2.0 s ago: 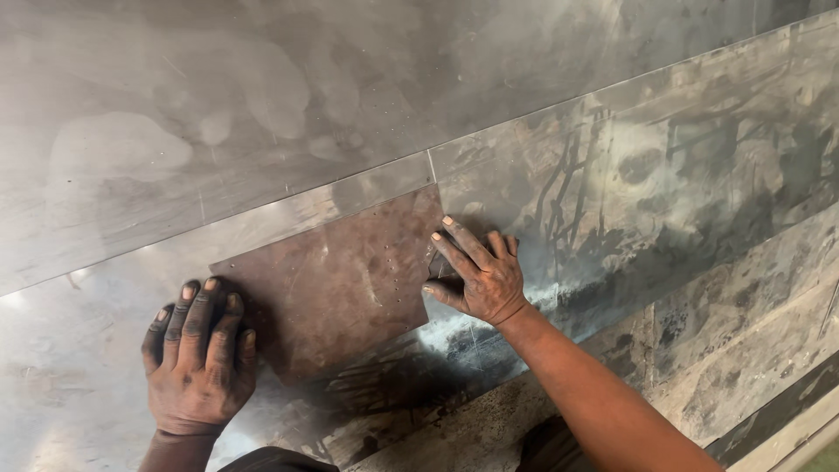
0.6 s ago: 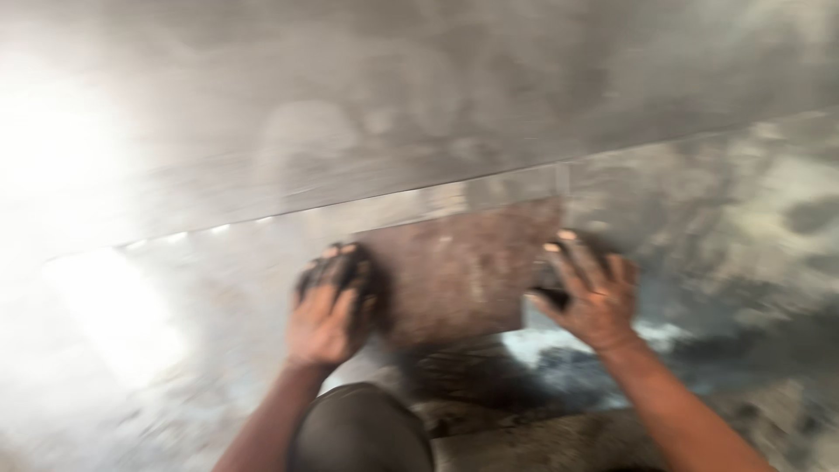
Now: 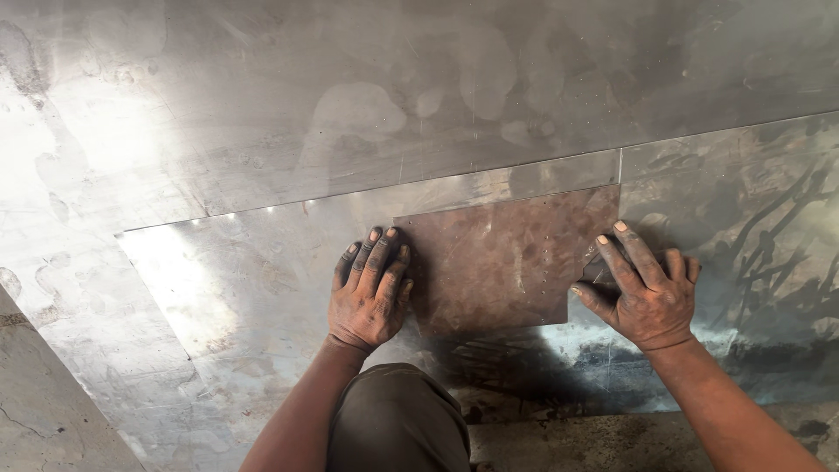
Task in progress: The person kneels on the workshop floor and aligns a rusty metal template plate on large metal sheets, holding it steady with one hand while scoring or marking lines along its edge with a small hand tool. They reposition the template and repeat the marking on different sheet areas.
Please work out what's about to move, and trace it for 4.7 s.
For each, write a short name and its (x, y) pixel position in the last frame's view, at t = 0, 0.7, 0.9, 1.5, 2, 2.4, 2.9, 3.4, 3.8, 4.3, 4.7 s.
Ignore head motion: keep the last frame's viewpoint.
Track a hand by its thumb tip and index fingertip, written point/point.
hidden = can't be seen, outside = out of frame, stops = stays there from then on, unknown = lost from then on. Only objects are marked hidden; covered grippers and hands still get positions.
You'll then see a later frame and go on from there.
rusty metal template plate: (505, 262) (502, 259) (501, 259) (482, 255) (474, 252) (476, 251) (477, 253) (478, 256) (478, 252) (480, 246) (479, 241)
left hand: (405, 280)/(405, 248) (405, 281)/(403, 248) (403, 280)/(401, 247) (398, 281)/(391, 255) (391, 280)/(381, 253) (390, 279)/(381, 253) (395, 279)/(388, 252) (395, 278)/(390, 252) (396, 275)/(390, 249) stops
right hand: (574, 291)/(599, 241) (570, 293)/(597, 241) (568, 291)/(595, 239) (559, 294)/(585, 243) (552, 295)/(571, 248) (551, 294)/(573, 243) (555, 292)/(577, 242) (558, 292)/(579, 243) (557, 288)/(581, 238) (557, 286)/(583, 229) (560, 273)/(588, 221)

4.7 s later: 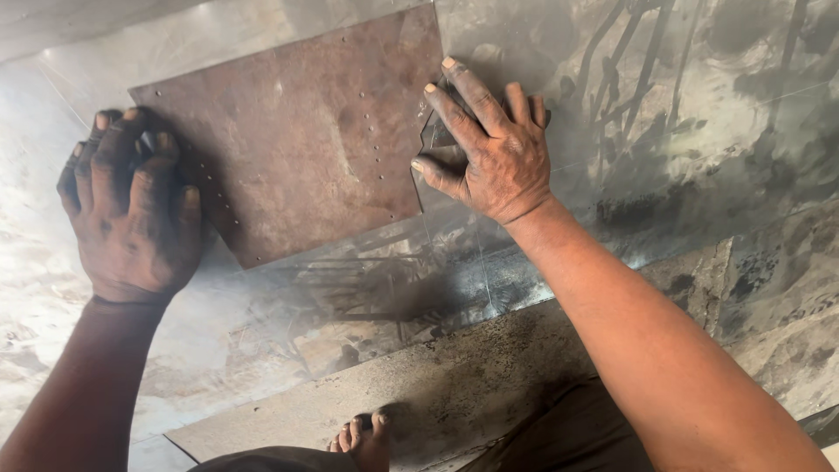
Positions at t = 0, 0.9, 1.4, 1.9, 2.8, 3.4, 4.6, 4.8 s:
small flat metal scribing tool: hidden (452, 118) (431, 179) (428, 187) (428, 165) (454, 137) hidden hidden
left hand: (191, 187)/(165, 148) (372, 186)/(375, 86) (367, 172)/(376, 94) (372, 172)/(380, 97) (379, 181)/(408, 94) (377, 184)/(405, 92) (371, 179)/(414, 87) (375, 179)/(416, 90)
right hand: (416, 168)/(431, 94) (438, 136)/(474, 68) (441, 206)/(450, 168) (437, 218)/(441, 195) (436, 182)/(443, 126) (456, 168)/(463, 113) (506, 81)/(462, 70) (489, 69)/(451, 68)

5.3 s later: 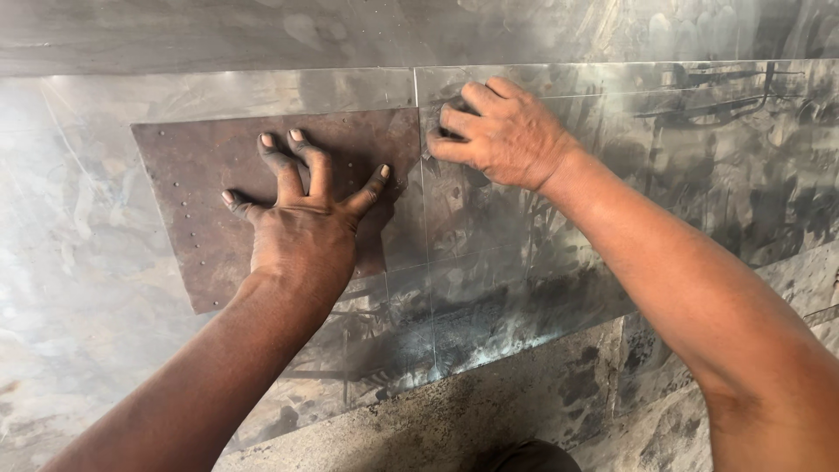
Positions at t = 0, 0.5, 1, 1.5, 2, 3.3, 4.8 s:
rusty metal template plate: (275, 203) (282, 204) (278, 204) (284, 202) (286, 200) (293, 186) (222, 283)
small flat metal scribing tool: hidden hidden hidden hidden (398, 223) hidden (442, 438)
left hand: (340, 243)/(393, 174) (339, 254)/(393, 172) (341, 250)/(392, 171) (342, 260)/(395, 168) (363, 266)/(389, 166) (354, 239)/(385, 151) (341, 392)/(308, 364)
right hand: (465, 135)/(436, 144) (443, 183)/(423, 184) (433, 185)/(414, 185) (463, 168)/(438, 165) (426, 219)/(414, 215) (400, 407)/(390, 385) (441, 456)/(441, 438)

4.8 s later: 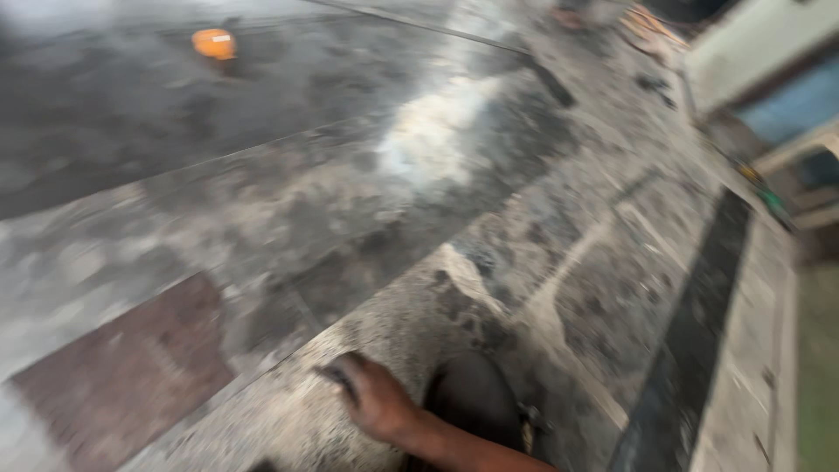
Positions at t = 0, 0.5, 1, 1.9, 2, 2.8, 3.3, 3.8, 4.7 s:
rusty metal template plate: (128, 374) (186, 351) (233, 332) (245, 374) (238, 381) (174, 417) (130, 441) (132, 449) (133, 461)
small flat metal scribing tool: (333, 375) hidden hidden (260, 436) (265, 437) outside (257, 376) (263, 396) (221, 359)
right hand: (340, 390)/(334, 376) (256, 386)/(254, 361) (253, 362)/(262, 338) (279, 430)/(253, 395) (275, 420)/(253, 403) (224, 450)/(226, 456) (237, 407)/(242, 395) (259, 418)/(243, 392) (243, 403)/(195, 350)

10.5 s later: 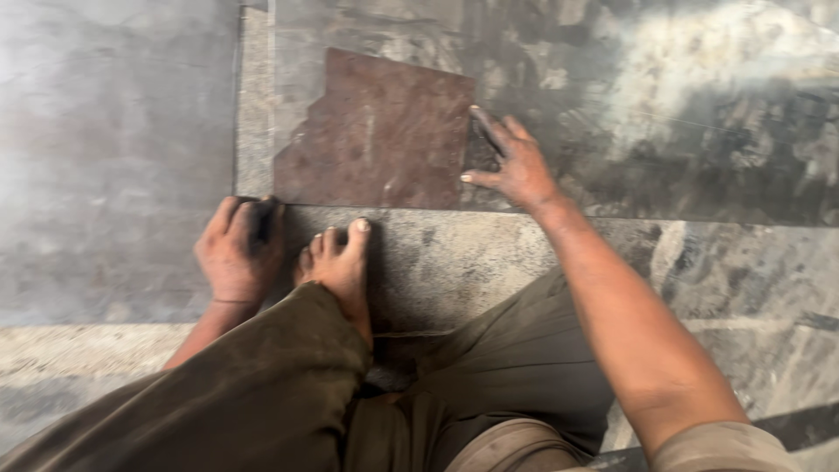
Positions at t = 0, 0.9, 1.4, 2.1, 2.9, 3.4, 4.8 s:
small flat metal scribing tool: (488, 136) (487, 138) (505, 140) (223, 160) (292, 88) (316, 89) (291, 73)
left hand: (276, 204)/(267, 211) (280, 202)/(269, 208) (277, 201)/(266, 201) (231, 171)/(254, 179) (290, 112)/(280, 87) (312, 107)/(307, 71) (290, 90)/(290, 65)
right hand: (462, 183)/(476, 108) (462, 180)/(475, 106) (474, 164)/(489, 114) (345, 158)/(396, 64) (337, 185)/(344, 83) (355, 177)/(344, 87) (325, 183)/(333, 80)

